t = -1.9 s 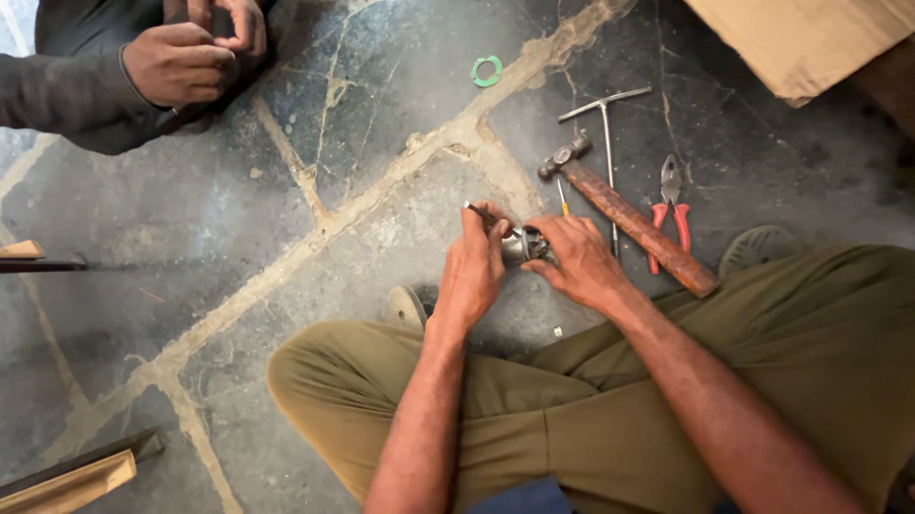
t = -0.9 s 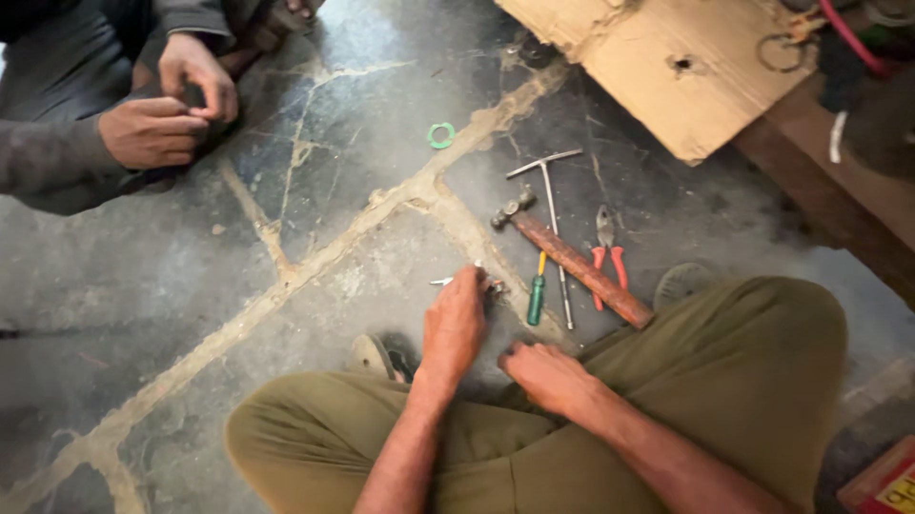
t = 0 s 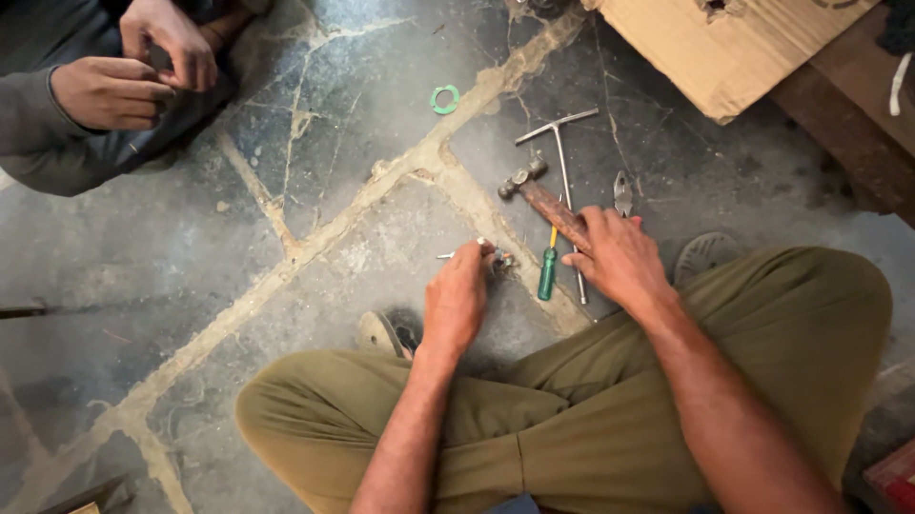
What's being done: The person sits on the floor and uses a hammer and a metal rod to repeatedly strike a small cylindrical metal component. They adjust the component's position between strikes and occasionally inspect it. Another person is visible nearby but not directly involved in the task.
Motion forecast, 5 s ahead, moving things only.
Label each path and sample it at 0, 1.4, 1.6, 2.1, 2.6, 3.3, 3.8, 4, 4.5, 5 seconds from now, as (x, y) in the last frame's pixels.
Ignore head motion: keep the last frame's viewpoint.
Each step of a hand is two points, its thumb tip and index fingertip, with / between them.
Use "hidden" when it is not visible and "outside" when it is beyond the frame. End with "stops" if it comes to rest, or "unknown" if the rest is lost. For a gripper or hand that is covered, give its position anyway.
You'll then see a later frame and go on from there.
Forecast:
ball-peen hammer with wooden handle: (579, 234) (609, 296) (671, 303) (724, 304) (566, 182) (549, 224) stops
small cylindrical metal component: (490, 261) (471, 251) (471, 253) (469, 251) (470, 252) (469, 258) stops
thin metal rod: (482, 248) (495, 246) (493, 249) (491, 246) (486, 239) (507, 248) (529, 189) (532, 191) (556, 198) (510, 280)
left hand: (486, 261)/(485, 254) (481, 263)/(490, 246) (483, 264)/(491, 249) (478, 264)/(486, 248) (487, 253)/(483, 243) (489, 271)/(484, 258) (470, 280)/(427, 234) (414, 279)/(385, 248) (492, 312)/(472, 310) (565, 342)/(543, 350)
right hand: (567, 257)/(589, 217) (608, 334)/(639, 255) (600, 342)/(622, 267) (660, 338)/(705, 270) (564, 213)/(575, 155) (497, 250)/(496, 240) (542, 170)/(523, 182) (550, 168)/(533, 180) (539, 181)/(526, 183) (516, 279)/(508, 267)

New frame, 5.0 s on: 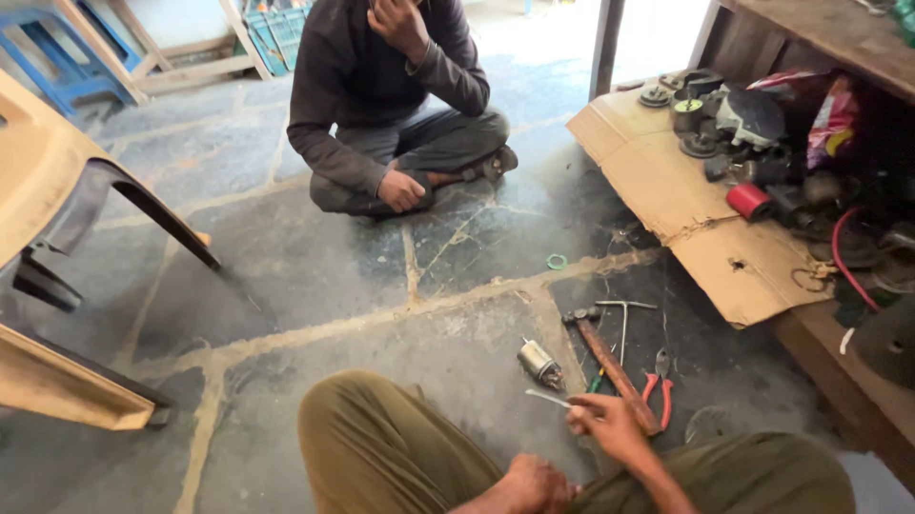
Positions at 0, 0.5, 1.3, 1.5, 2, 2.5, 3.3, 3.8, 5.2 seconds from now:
ball-peen hammer with wooden handle: (615, 371) (615, 371) (615, 371) (610, 361) (621, 362) (575, 356) (551, 383) (554, 366) (539, 384)
small cylindrical metal component: (539, 363) (539, 363) (573, 353) (577, 349) (591, 339) stops
thin metal rod: (560, 403) (525, 398) (527, 390) (523, 381) (516, 375) (517, 371) (519, 367) stops
left hand: (584, 490)/(559, 495) (515, 430)/(512, 431) (504, 421)/(506, 408) (497, 402)/(500, 394) (490, 396)/(492, 387) (498, 385)/(495, 381) (499, 386)/(502, 380) (497, 384)/(500, 381) (483, 384)/(491, 377)
right hand: (566, 402)/(561, 394) (523, 410)/(532, 418) (572, 384)/(596, 359) (584, 378)/(607, 364) (620, 382)/(635, 357) (578, 376)/(586, 362) (555, 406)/(560, 379) (559, 392)/(568, 359) (538, 406)/(543, 371)

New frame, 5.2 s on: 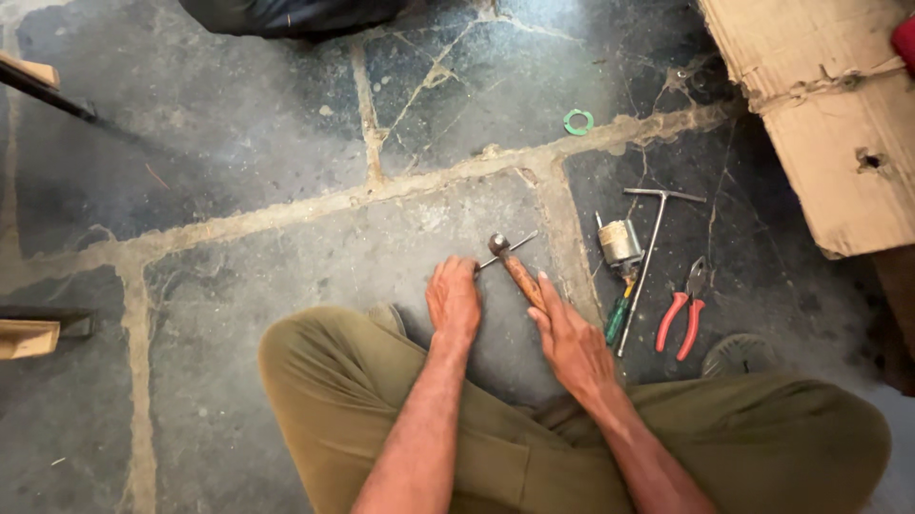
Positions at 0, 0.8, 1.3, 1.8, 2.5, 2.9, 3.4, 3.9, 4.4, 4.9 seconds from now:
ball-peen hammer with wooden handle: (538, 300) (530, 306) (560, 296) (562, 313) stops
small cylindrical metal component: (619, 244) (619, 244) (619, 244) (619, 244) (586, 249) (505, 314) (529, 324) (537, 323) (535, 322) (537, 315)
thin metal rod: (506, 251) (505, 251) (485, 239) (609, 272) (708, 283) (588, 299) (573, 309) (561, 315) (533, 289) (541, 301)
left hand: (467, 275)/(476, 266) (468, 270)/(474, 265) (469, 276)/(467, 249) (562, 316)/(566, 298) (571, 262)/(576, 229) (497, 339)/(493, 297) (522, 356)/(525, 305) (538, 350)/(538, 301) (533, 314)/(536, 310) (536, 318)/(540, 309)
right hand: (532, 315)/(543, 274) (525, 319)/(534, 277) (549, 308)/(562, 270) (599, 280)/(577, 287) (706, 283)/(705, 278) (599, 292)/(603, 287) (568, 306)/(573, 300) (556, 314)/(564, 308) (557, 323)/(571, 284) (559, 346)/(559, 290)

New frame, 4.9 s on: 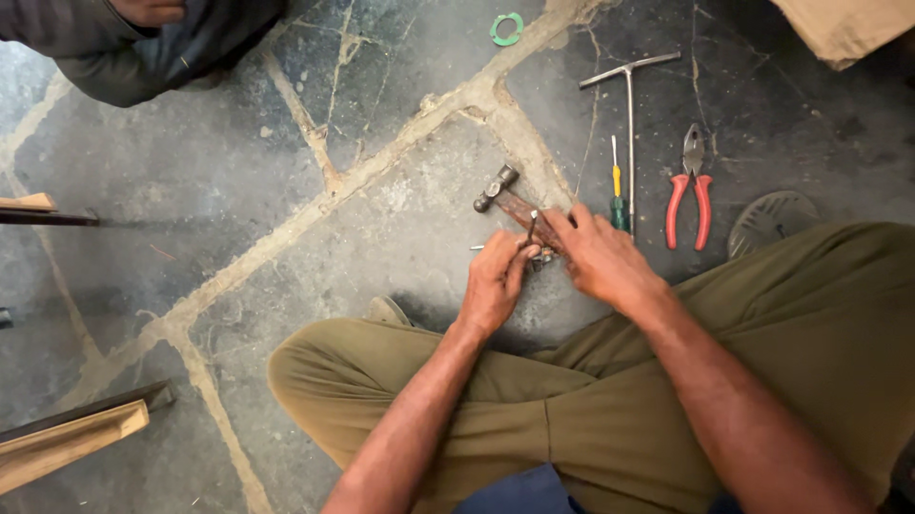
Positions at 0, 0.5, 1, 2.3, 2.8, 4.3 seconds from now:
ball-peen hammer with wooden handle: (558, 238) (672, 227) (719, 306) (568, 243) (554, 223) (632, 253)
small cylindrical metal component: (523, 251) (523, 251) (524, 250) (530, 245) (511, 225) (498, 227)
thin metal rod: (530, 233) (548, 250) (547, 244) (499, 204) (478, 209) (532, 212)
left hand: (531, 251)/(532, 241) (540, 261)/(547, 250) (539, 259)/(544, 246) (521, 228)/(520, 219) (496, 222)/(491, 213) (513, 234)/(521, 211)
right hand: (572, 268)/(552, 212) (658, 265)/(667, 231) (711, 349)/(747, 262) (541, 254)/(557, 223) (527, 233)/(544, 200) (633, 274)/(640, 205)

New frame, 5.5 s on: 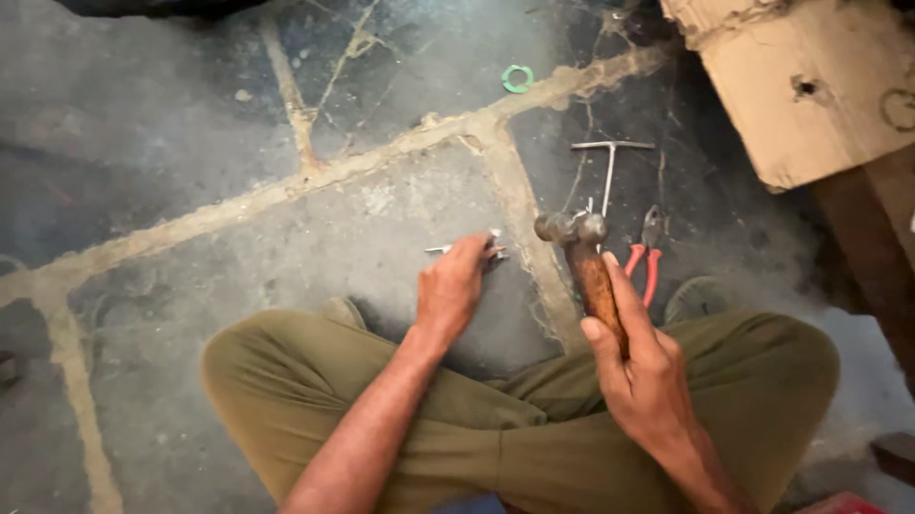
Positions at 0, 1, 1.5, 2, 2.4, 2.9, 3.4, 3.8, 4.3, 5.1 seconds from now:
ball-peen hammer with wooden handle: (600, 303) (593, 275) (560, 259) (557, 265) (557, 265) (557, 265) (512, 272) (455, 256) stops
small cylindrical metal component: (475, 253) (468, 251) (472, 257) (471, 249) (467, 252) (484, 275) (434, 231) (494, 269) (561, 242) (489, 278)
thin metal rod: (489, 241) (510, 268) (504, 252) (522, 230) (524, 228) (631, 224) (606, 266) (590, 294) (697, 232) (587, 255)
green and yellow screwdriver: (610, 228) (610, 228) (610, 228) (610, 228) (610, 228) (610, 228) (610, 228) (590, 231) (583, 261) (583, 261)
left hand: (483, 257)/(485, 243) (475, 256)/(480, 247) (455, 243)/(449, 227) (475, 257)/(461, 224) (469, 274)/(452, 230) (478, 297)/(479, 255) (451, 243)/(433, 224) (504, 287)/(485, 248) (553, 265)/(563, 224) (489, 308)/(485, 261)
right hand: (595, 324)/(618, 264) (583, 284)/(606, 233) (543, 264)/(564, 213) (548, 247)/(547, 243) (543, 246)/(543, 239) (631, 213)/(620, 217) (502, 271)/(517, 259) (556, 266)/(555, 253) (685, 235)/(690, 229) (589, 254)/(591, 247)

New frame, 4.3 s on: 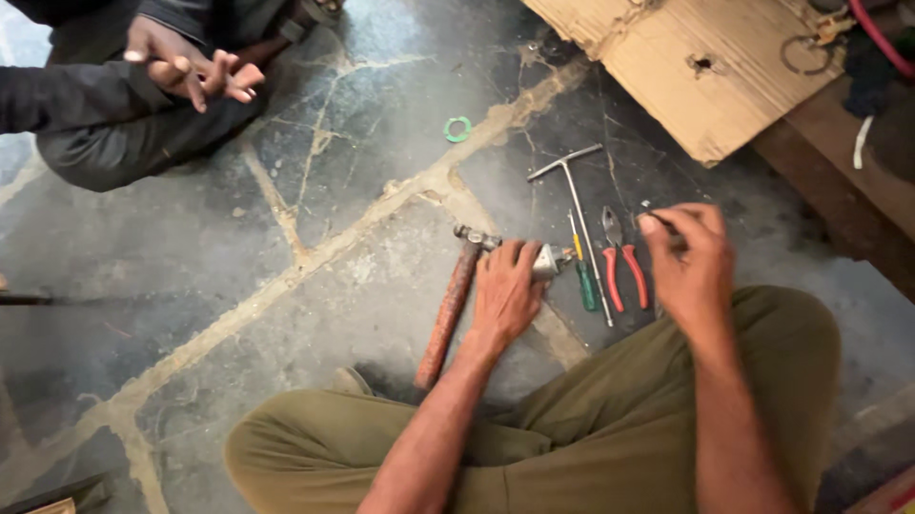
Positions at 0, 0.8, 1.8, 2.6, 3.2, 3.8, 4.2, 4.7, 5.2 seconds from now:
ball-peen hammer with wooden handle: (452, 307) (452, 307) (452, 307) (452, 307) (389, 285) (665, 331) (649, 333) (613, 316) (631, 326)
small cylindrical metal component: (543, 261) (485, 314) (496, 309) hidden hidden (497, 303) (494, 302) (493, 301) (492, 309)
thin metal rod: (661, 220) (555, 272) (522, 287) (527, 282) (525, 283) (528, 287) (527, 287) (524, 285) (453, 252)
left hand: (543, 285)/(539, 244) (492, 342)/(476, 298) (521, 306)/(516, 282) (521, 285)/(519, 272) (520, 284)/(522, 272) (524, 298)/(523, 284) (522, 300)/(523, 286) (519, 293)/(522, 280) (473, 274)/(479, 250)
right hand: (649, 226)/(654, 218) (557, 270)/(558, 263) (516, 291)/(515, 283) (429, 296)/(455, 241) (388, 235)/(408, 206) (643, 343)/(669, 271) (640, 351)/(652, 273) (606, 326)/(616, 264) (622, 317)/(620, 283)

